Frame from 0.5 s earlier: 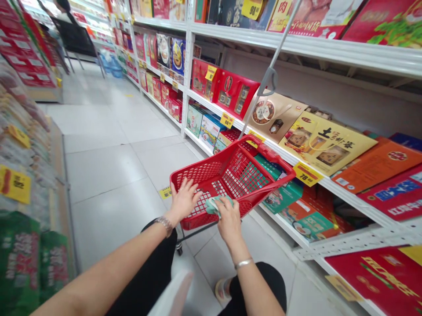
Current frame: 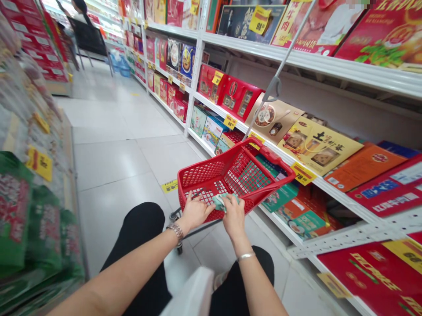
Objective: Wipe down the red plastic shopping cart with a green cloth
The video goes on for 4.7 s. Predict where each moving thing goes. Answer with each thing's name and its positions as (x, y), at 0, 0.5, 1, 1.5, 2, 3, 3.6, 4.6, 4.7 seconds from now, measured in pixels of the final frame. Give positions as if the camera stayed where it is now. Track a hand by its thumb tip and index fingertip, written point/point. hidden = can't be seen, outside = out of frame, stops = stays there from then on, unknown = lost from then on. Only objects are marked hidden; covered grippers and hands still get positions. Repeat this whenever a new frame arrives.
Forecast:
red plastic shopping cart: (232, 183) (228, 210) (228, 216) (230, 232) (221, 222) (226, 214) (208, 208) (200, 202) (202, 202)
green cloth: (221, 202) (214, 231) (249, 231) (177, 237) (248, 245) (320, 279) (242, 251) (269, 212) (271, 213)
right hand: (230, 208)/(220, 197) (229, 238)/(215, 223) (273, 238)/(256, 228) (184, 244)/(181, 231) (272, 254)/(257, 235) (348, 298)/(323, 263) (262, 264)/(243, 240) (279, 221)/(269, 204) (281, 218)/(271, 202)

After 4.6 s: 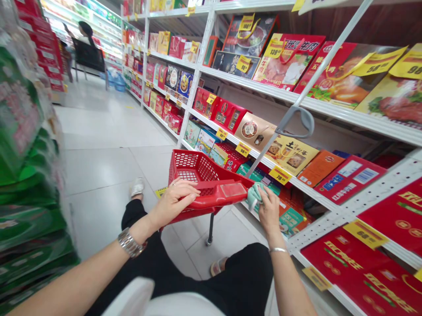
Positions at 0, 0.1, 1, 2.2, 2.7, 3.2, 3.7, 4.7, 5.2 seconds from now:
red plastic shopping cart: (204, 184) (206, 185) (202, 186) (217, 188) (216, 193) (214, 195) (212, 191) (215, 193) (216, 191)
green cloth: (256, 196) (258, 197) (238, 210) (224, 218) (215, 204) (230, 208) (219, 202) (239, 215) (221, 194)
left hand: (195, 196)/(200, 200) (195, 196)/(199, 201) (218, 200)/(222, 192) (199, 190)/(204, 186) (184, 182)/(188, 188) (180, 173)/(185, 176) (180, 173)/(180, 176) (182, 175)/(181, 179) (184, 175)/(184, 179)
right hand: (263, 201)/(255, 189) (265, 200)/(257, 188) (254, 213)/(241, 205) (229, 226)/(227, 208) (217, 205)/(215, 193) (230, 205)/(224, 199) (218, 199)/(217, 194) (244, 220)/(238, 210) (223, 199)/(216, 188)

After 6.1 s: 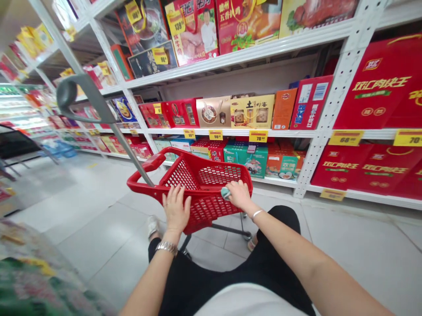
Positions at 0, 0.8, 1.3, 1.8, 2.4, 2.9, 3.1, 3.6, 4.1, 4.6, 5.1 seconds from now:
red plastic shopping cart: (196, 184) (186, 190) (185, 189) (189, 194) (196, 190) (199, 195) (202, 195) (202, 199) (206, 198) (211, 199) (209, 195)
green cloth: (226, 192) (222, 210) (191, 224) (213, 228) (205, 229) (223, 224) (229, 222) (210, 245) (191, 251) (223, 217) (224, 206)
left hand: (186, 197)/(183, 187) (184, 200)/(183, 198) (181, 206)/(181, 205) (178, 202)/(179, 203) (201, 204)/(201, 202) (190, 211)/(186, 201) (193, 211)/(189, 200) (184, 216)/(181, 206) (179, 221)/(180, 212) (186, 221)/(189, 211) (182, 214)/(182, 207)
right hand: (230, 194)/(227, 191) (230, 214)/(222, 208) (202, 219)/(196, 209) (225, 232)/(211, 223) (212, 235)/(203, 222) (226, 229)/(217, 223) (233, 225)/(225, 223) (216, 250)/(206, 241) (191, 263)/(195, 252) (228, 216)/(219, 218) (228, 212)/(221, 204)

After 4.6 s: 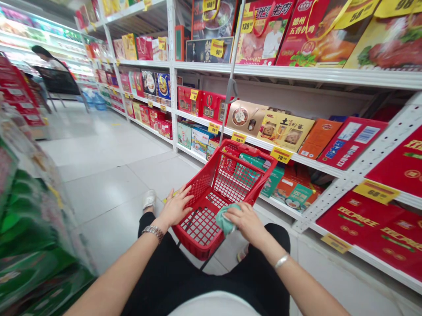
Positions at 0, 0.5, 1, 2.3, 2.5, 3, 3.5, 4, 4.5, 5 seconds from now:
red plastic shopping cart: (219, 197) (219, 192) (220, 193) (220, 193) (222, 194) (220, 193) (215, 196) (212, 195) (208, 193) (206, 191)
green cloth: (226, 219) (230, 208) (210, 213) (243, 195) (235, 199) (200, 209) (252, 200) (230, 201) (229, 208) (255, 212)
left hand: (189, 208)/(194, 199) (189, 199)/(190, 192) (193, 208)/(191, 199) (173, 192)/(173, 186) (181, 193)/(179, 186) (183, 197)/(180, 192) (175, 193)/(175, 190) (201, 189)/(201, 184) (193, 190)/(198, 195) (191, 182)/(194, 181)
right hand: (233, 219)/(222, 217) (232, 216)/(227, 205) (211, 221)/(205, 218) (247, 195)/(243, 195) (241, 200)/(237, 199) (203, 209)/(202, 207) (252, 199)/(251, 199) (231, 201)/(227, 203) (232, 209)/(231, 203) (260, 213)/(253, 206)

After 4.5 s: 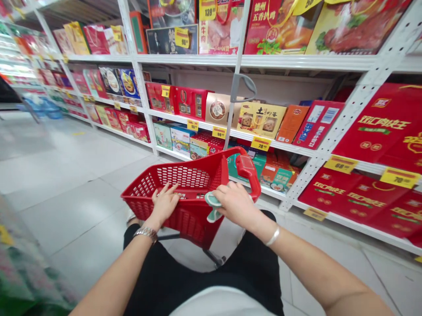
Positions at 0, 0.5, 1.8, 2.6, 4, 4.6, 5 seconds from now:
red plastic shopping cart: (191, 195) (188, 193) (190, 186) (196, 183) (195, 190) stops
green cloth: (214, 205) (238, 205) (222, 167) (231, 198) (241, 190) (168, 188) (192, 193)
left hand: (176, 194)/(183, 198) (172, 186)/(177, 184) (158, 182)/(163, 173) (191, 196)/(196, 179) (126, 168)/(131, 161) (128, 167)/(135, 161) (129, 169)/(137, 162)
right hand: (217, 206)/(215, 200) (242, 205)/(236, 200) (216, 166)/(221, 170) (230, 196)/(227, 195) (242, 194)/(242, 192) (161, 198)/(172, 190) (190, 200)/(198, 196)

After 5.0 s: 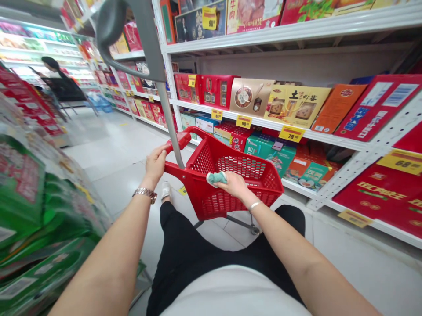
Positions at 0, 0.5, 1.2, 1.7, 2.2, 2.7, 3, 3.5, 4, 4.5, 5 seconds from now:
red plastic shopping cart: (221, 177) (218, 177) (215, 176) (211, 174) (209, 176) (213, 168) (217, 169) (216, 175) (216, 178) (218, 173) (224, 173)
green cloth: (216, 178) (267, 189) (252, 201) (204, 183) (246, 203) (233, 199) (230, 211) (258, 201) (246, 217) (240, 212) (256, 187)
right hand: (215, 184)/(222, 181) (266, 194)/(266, 189) (252, 204)/(254, 199) (202, 188)/(207, 185) (247, 208)/(247, 204) (237, 206)/(237, 199) (237, 217)/(230, 203) (262, 200)/(254, 198) (254, 215)/(243, 211) (247, 210)/(232, 208) (259, 197)/(249, 184)

